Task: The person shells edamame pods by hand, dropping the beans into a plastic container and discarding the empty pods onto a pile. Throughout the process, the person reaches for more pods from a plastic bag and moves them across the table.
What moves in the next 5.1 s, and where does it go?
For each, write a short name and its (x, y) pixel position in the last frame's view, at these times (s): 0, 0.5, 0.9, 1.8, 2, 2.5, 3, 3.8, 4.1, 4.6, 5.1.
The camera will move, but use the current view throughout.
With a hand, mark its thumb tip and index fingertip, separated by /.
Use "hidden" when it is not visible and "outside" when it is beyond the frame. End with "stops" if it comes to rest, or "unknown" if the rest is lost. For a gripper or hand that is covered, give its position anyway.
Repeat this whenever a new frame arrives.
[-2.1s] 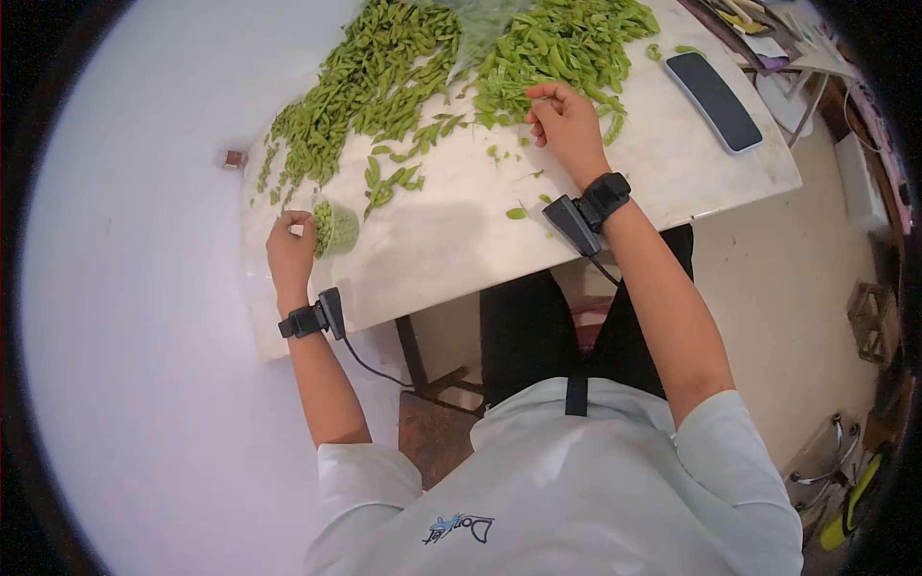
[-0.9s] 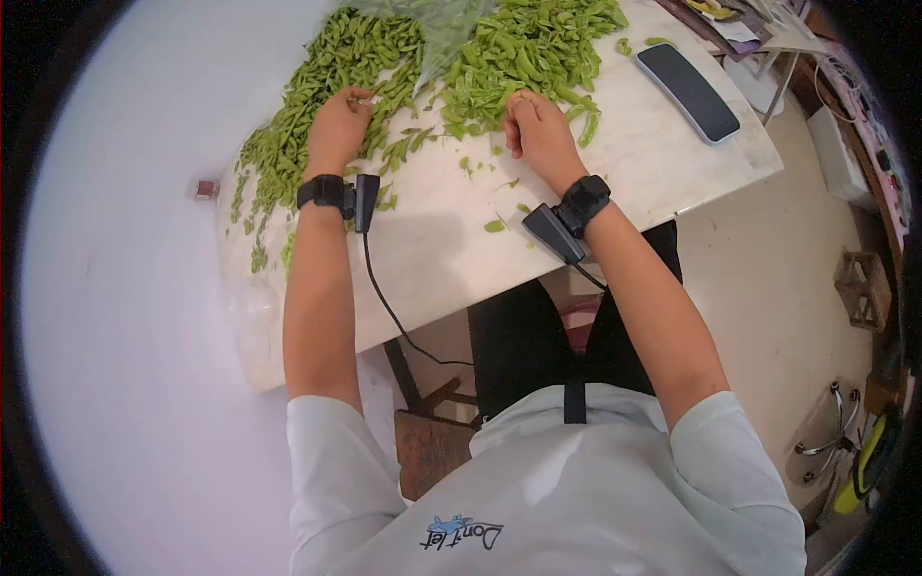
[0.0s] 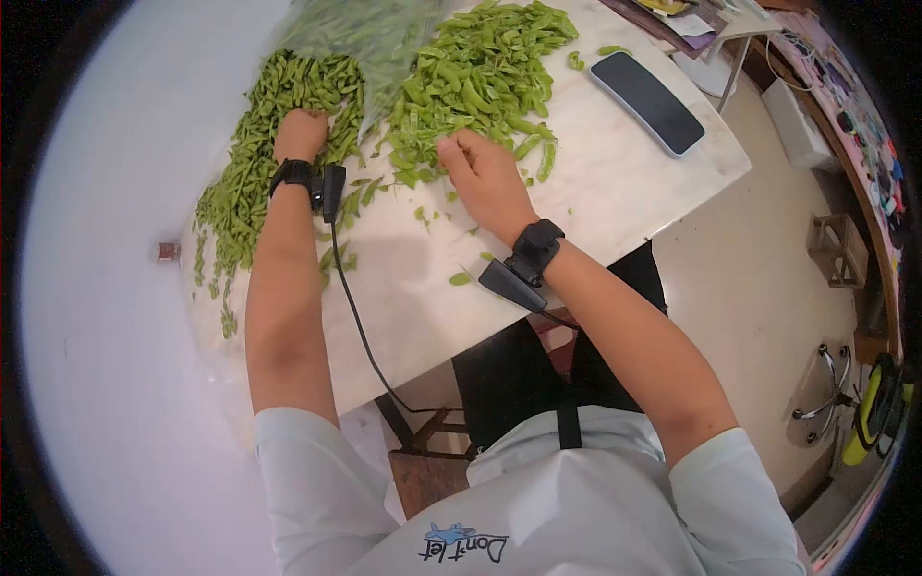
green edamame pod: hidden (387, 165) (416, 180) (413, 184) (418, 187) (419, 186) (381, 179) (382, 183) (383, 183) (381, 179) hidden
left hand: (324, 114)/(317, 118) (388, 159)/(392, 148) (408, 187)/(414, 176) (417, 189)/(409, 175) (426, 196)/(417, 185) (424, 194)/(414, 179) (388, 185)/(381, 173) (393, 179)/(386, 179) (395, 178)/(391, 176) (394, 181)/(386, 170) (393, 177)/(388, 164)
right hand: (443, 143)/(451, 163) (435, 161)/(433, 153) (431, 179)/(429, 175) (428, 181)/(435, 183) (432, 181)/(443, 185) (438, 173)/(445, 181) (395, 171)/(409, 183) (397, 181)/(411, 187) (400, 185)/(414, 190) (397, 180)/(408, 188) (398, 174)/(413, 187)

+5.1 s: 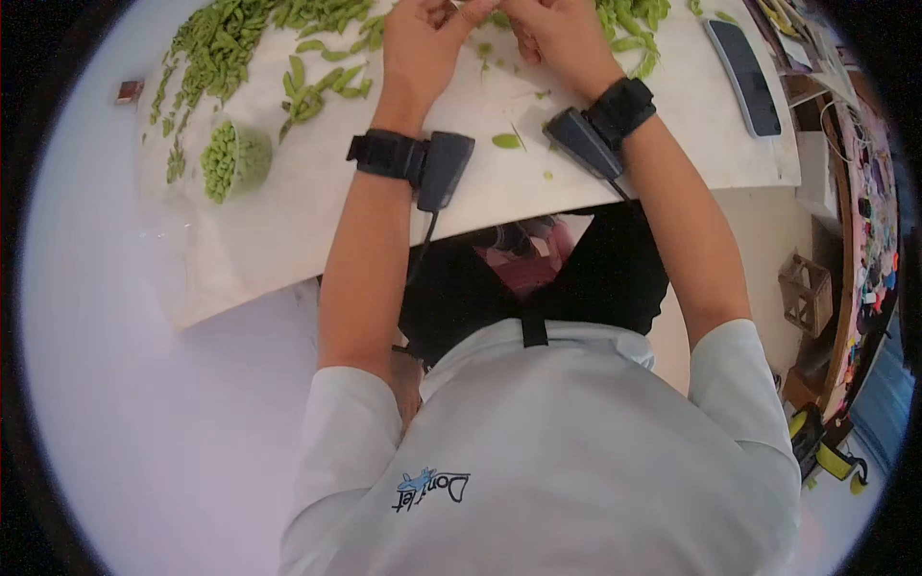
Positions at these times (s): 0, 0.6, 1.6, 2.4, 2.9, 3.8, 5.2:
green edamame pod: hidden hidden hidden hidden hidden (505, 14) outside
left hand: outside (491, 10)/outside (498, 15)/outside (495, 10)/outside (498, 11)/outside (497, 11)/outside outside
right hand: outside/(509, 16) outside/(515, 12) outside/(519, 19) outside/(512, 11) outside outside (486, 5)/(481, 6)

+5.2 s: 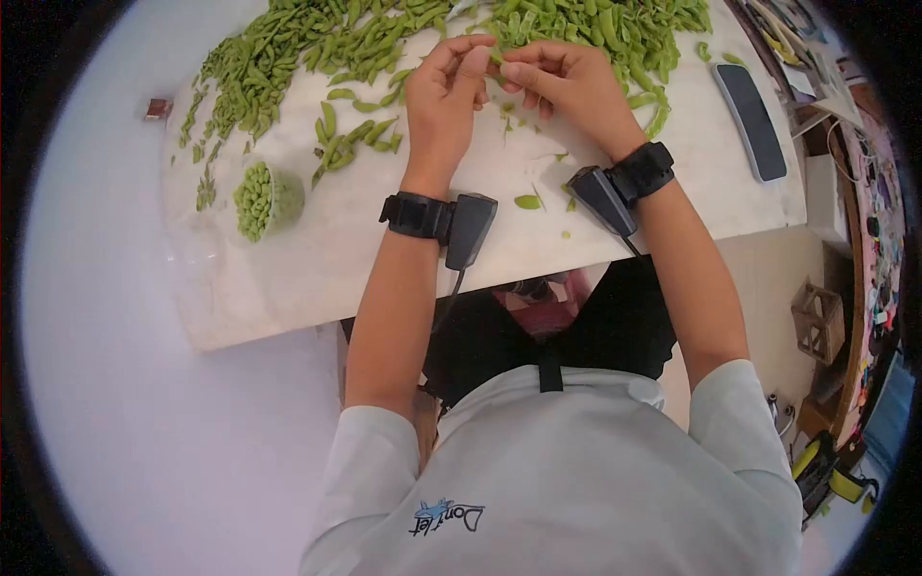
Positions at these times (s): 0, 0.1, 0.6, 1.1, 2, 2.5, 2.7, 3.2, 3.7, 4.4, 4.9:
green edamame pod: (496, 58) (497, 60) (506, 74) (509, 76) (509, 71) (506, 59) (508, 64) stops
left hand: (481, 51)/(493, 48) (478, 50)/(491, 50) (499, 62)/(504, 64) (502, 68)/(503, 71) (501, 62)/(502, 73) (501, 68)/(496, 49) (506, 77)/(502, 56) (456, 53)/(470, 64) (477, 60)/(476, 48) (517, 80)/(507, 74) (521, 79)/(510, 89)
right hand: (509, 72)/(504, 70) (511, 73)/(504, 73) (507, 86)/(511, 87) (514, 82)/(516, 88) (514, 77)/(513, 85) (523, 65)/(523, 84) (522, 66)/(525, 85) (517, 67)/(517, 77) (522, 63)/(514, 62) stops

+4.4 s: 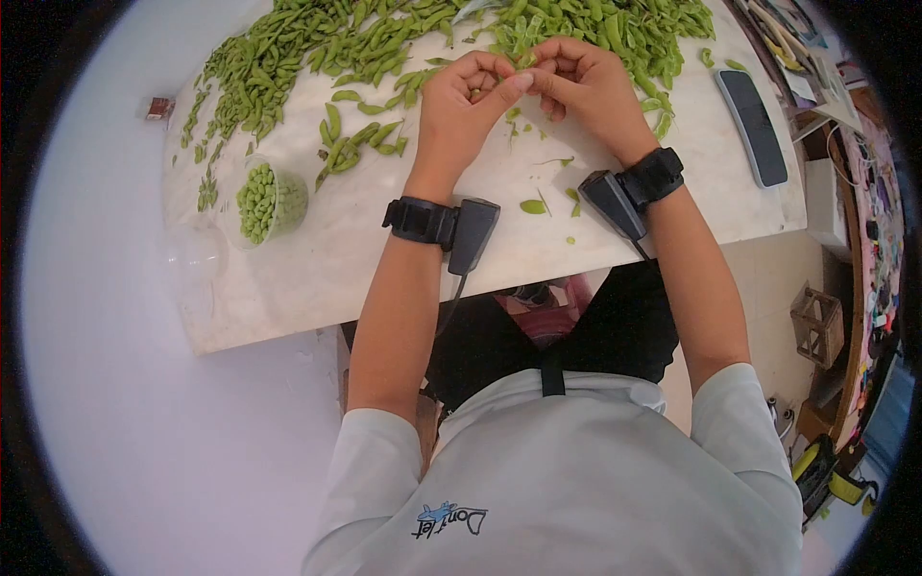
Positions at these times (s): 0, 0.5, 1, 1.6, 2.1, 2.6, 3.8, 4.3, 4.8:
left hand: (526, 83)/(515, 77) (530, 82)/(519, 93) (507, 66)/(502, 74) (530, 83)/(517, 84) (502, 65)/(487, 83) (495, 60)/(494, 62) (523, 85)/(513, 75) (518, 79)/(510, 73) (530, 93)/(515, 86)
right hand: (528, 74)/(526, 67) (527, 80)/(525, 70) (532, 66)/(527, 62) (529, 76)/(522, 66) (527, 76)/(521, 66) (531, 71)/(524, 67) (534, 64)/(527, 76) (536, 62)/(533, 72) (530, 71)/(544, 93)

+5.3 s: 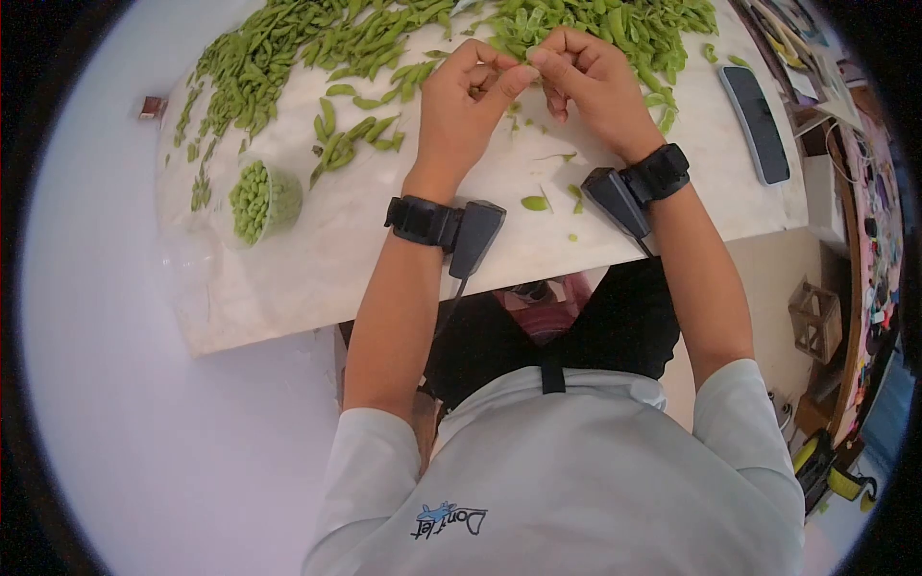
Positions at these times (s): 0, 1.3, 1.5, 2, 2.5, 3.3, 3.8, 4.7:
green edamame pod: (529, 68) (524, 59) (521, 61) (528, 75) (524, 64) (498, 48) (509, 53) (519, 56)
left hand: (529, 70)/(519, 76) (530, 69)/(519, 67) (531, 71)/(517, 70) (531, 86)/(521, 77) (527, 79)/(514, 63) (503, 51)/(504, 44) (517, 59)/(519, 42) (515, 63)/(512, 58)
right hand: (532, 55)/(538, 75) (534, 50)/(531, 62) (530, 54)/(534, 72) (531, 59)/(544, 89) (534, 53)/(544, 83) (577, 26)/(568, 33) (531, 55)/(522, 72) (532, 60)/(525, 71)

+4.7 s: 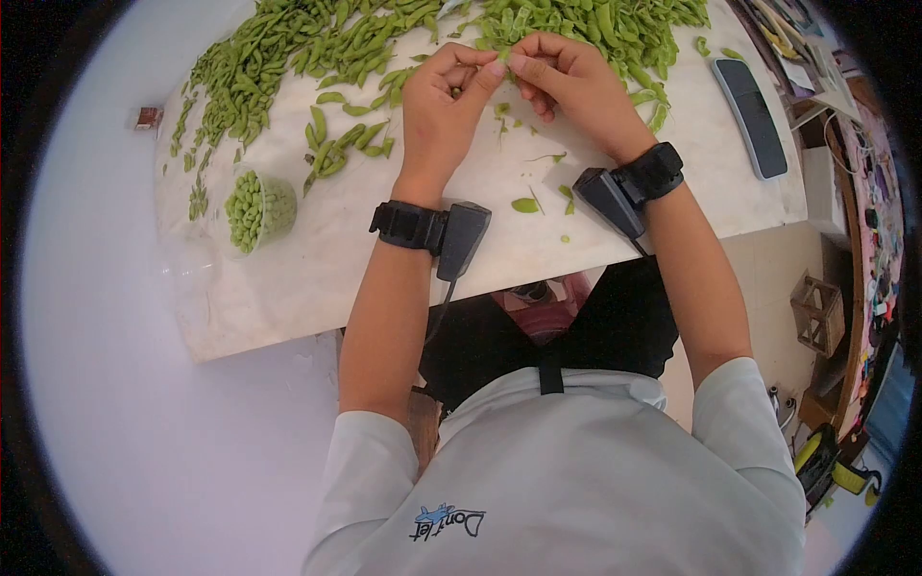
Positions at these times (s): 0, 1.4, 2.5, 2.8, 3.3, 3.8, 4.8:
small green edamame bean: hidden (502, 157) (483, 222) (509, 38) (492, 55) (496, 65) (494, 70)
left hand: (499, 66)/(496, 60) (488, 76)/(488, 74) (371, 47)/(385, 42) (447, 42)/(457, 60) (484, 57)/(483, 50) (486, 69)/(473, 63) (499, 85)/(482, 70)
right hand: (516, 62)/(509, 73) (515, 78)/(507, 83) (495, 229)/(491, 206) (510, 50)/(513, 47) (508, 59)/(500, 54) (507, 64)/(498, 68) (508, 76)/(506, 89)

